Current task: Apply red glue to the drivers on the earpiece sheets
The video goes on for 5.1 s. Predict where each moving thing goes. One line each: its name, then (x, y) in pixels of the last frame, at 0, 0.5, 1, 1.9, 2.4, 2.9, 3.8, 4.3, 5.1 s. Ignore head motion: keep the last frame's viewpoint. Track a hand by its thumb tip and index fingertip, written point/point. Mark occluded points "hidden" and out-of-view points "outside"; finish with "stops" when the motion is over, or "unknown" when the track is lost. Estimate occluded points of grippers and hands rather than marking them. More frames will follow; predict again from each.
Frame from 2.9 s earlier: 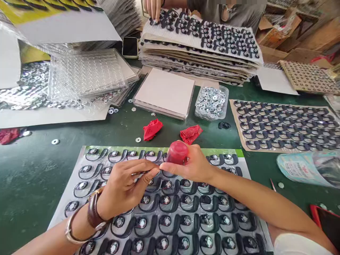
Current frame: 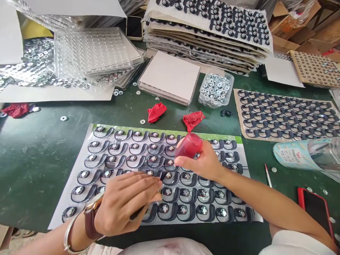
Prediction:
red glue squeeze bottle: (188, 147) (283, 162) (234, 174) (138, 199) (140, 197) (141, 196) (142, 196) (143, 197) (148, 209)
black tweezers: (144, 203) (92, 227) outside outside outside outside outside outside outside
white green-edged sheet of earpieces: (160, 175) (160, 175) (146, 172) (122, 167) stops
left hand: (155, 192)/(163, 188) (110, 211)/(123, 205) (118, 244)/(128, 238) outside outside outside outside outside/(93, 251) (87, 243)/(91, 245)
right hand: (174, 161)/(180, 159) (286, 153)/(265, 156) unknown

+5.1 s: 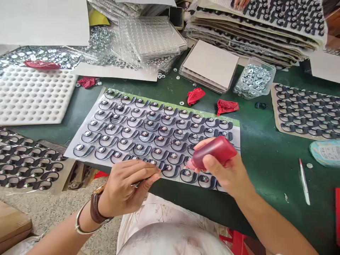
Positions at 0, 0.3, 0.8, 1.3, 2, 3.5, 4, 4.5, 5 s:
red glue squeeze bottle: (212, 153) (204, 137) (190, 145) (193, 140) (194, 139) (200, 130) (197, 125) stops
black tweezers: (143, 181) (156, 182) (166, 183) (165, 182) (160, 172) (156, 162) (168, 161) stops
left hand: (155, 175)/(159, 176) (163, 179)/(167, 174) (172, 182)/(174, 175) (169, 182)/(172, 174) (166, 169)/(171, 166) (164, 159)/(169, 159) (174, 161)/(177, 154) (174, 165)/(178, 155) (173, 164)/(178, 155)
right hand: (201, 160)/(196, 152) (189, 144)/(191, 141) (175, 152)/(179, 148) (179, 145)/(183, 142) (181, 143)/(183, 146) (186, 138)/(189, 139) (183, 130)/(186, 127) (182, 130)/(187, 129) (183, 127)/(189, 130)

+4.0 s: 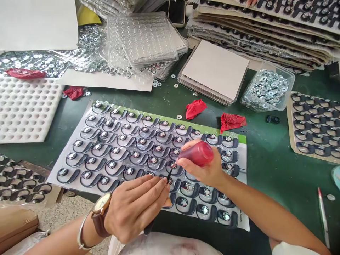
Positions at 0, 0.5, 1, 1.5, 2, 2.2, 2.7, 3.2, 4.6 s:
red glue squeeze bottle: (196, 154) (194, 153) (196, 150) (196, 150) (195, 152) (193, 155) (219, 142) (195, 135) hidden
black tweezers: (159, 200) (162, 201) (161, 200) (159, 198) (151, 180) (149, 171) (152, 179) (165, 179) (158, 160)
left hand: (166, 200)/(169, 191) (166, 202)/(171, 192) (165, 202)/(171, 191) (164, 198)/(170, 190) (162, 176)/(167, 176) (162, 167)/(167, 169) (163, 174)/(168, 175) (169, 181)/(174, 171) (167, 158)/(172, 157)
right hand: (178, 162)/(183, 154) (177, 160)/(184, 156) (179, 155)/(187, 156) (180, 153)/(185, 159) (178, 158)/(182, 158) (176, 163)/(182, 162) (211, 152)/(202, 148) (179, 143)/(184, 141) unknown

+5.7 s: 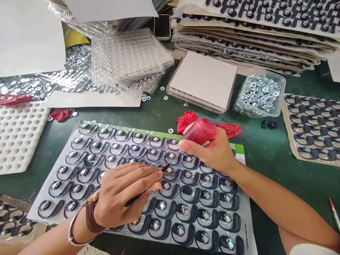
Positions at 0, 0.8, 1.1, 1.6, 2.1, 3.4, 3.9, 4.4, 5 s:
red glue squeeze bottle: (198, 133) (188, 138) (190, 136) (190, 134) (189, 137) (187, 123) hidden hidden (190, 122)
black tweezers: (144, 189) (161, 189) (160, 188) (155, 182) (147, 169) (166, 167) (165, 165) (161, 160) (149, 140)
left hand: (156, 181)/(164, 178) (165, 190)/(170, 181) (164, 189)/(170, 180) (161, 180)/(168, 175) (159, 163)/(164, 163) (169, 170)/(174, 161) (170, 168)/(174, 160) (166, 161)/(173, 156) (161, 138)/(164, 140)
right hand: (181, 144)/(188, 148) (173, 143)/(177, 148) (176, 140)/(180, 146) (176, 138)/(182, 148) (175, 141)/(180, 150) (174, 129)/(178, 134) unknown

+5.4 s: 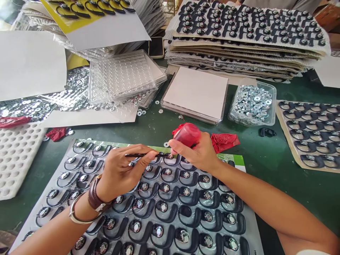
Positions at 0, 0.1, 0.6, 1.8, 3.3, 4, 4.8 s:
red glue squeeze bottle: (185, 137) (191, 134) (211, 144) (212, 141) (213, 160) (215, 160) (212, 157)
black tweezers: (143, 155) (142, 163) (182, 186) (180, 185) (177, 208) (180, 214) (175, 203)
left hand: (154, 153)/(158, 156) (156, 159)/(160, 161) (187, 193)/(191, 184) (186, 186)/(191, 180) (182, 215)/(188, 203) (184, 222)/(190, 208) (182, 201)/(189, 196)
right hand: (170, 144)/(177, 150) (175, 147)/(184, 150) (196, 149)/(199, 150) (198, 142)/(202, 153) (197, 168)/(200, 160) (198, 164)/(200, 159) (197, 160)/(200, 167)

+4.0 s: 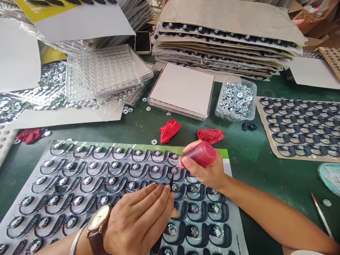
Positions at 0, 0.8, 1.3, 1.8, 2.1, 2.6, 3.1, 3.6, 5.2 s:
red glue squeeze bottle: (199, 155) (196, 152) (193, 157) (203, 168) (195, 174) (200, 175) (195, 169) (197, 170) (263, 185)
black tweezers: (165, 210) (158, 200) (148, 182) (151, 234) (162, 233) (166, 233) (165, 232) (155, 228) hidden
left hand: (168, 217)/(174, 203) (165, 198)/(172, 191) (158, 178)/(164, 179) (158, 233)/(167, 216) (167, 246)/(174, 226) (167, 248)/(175, 228) (169, 242)/(174, 226) (161, 225)/(171, 218) unknown
right hand: (182, 160)/(185, 155) (182, 156)/(185, 163) (178, 164)/(182, 163) (185, 177)/(190, 170) (178, 186)/(182, 176) (181, 183)/(185, 172) (179, 178)/(183, 176) (181, 178)/(183, 174) (264, 188)/(262, 182)

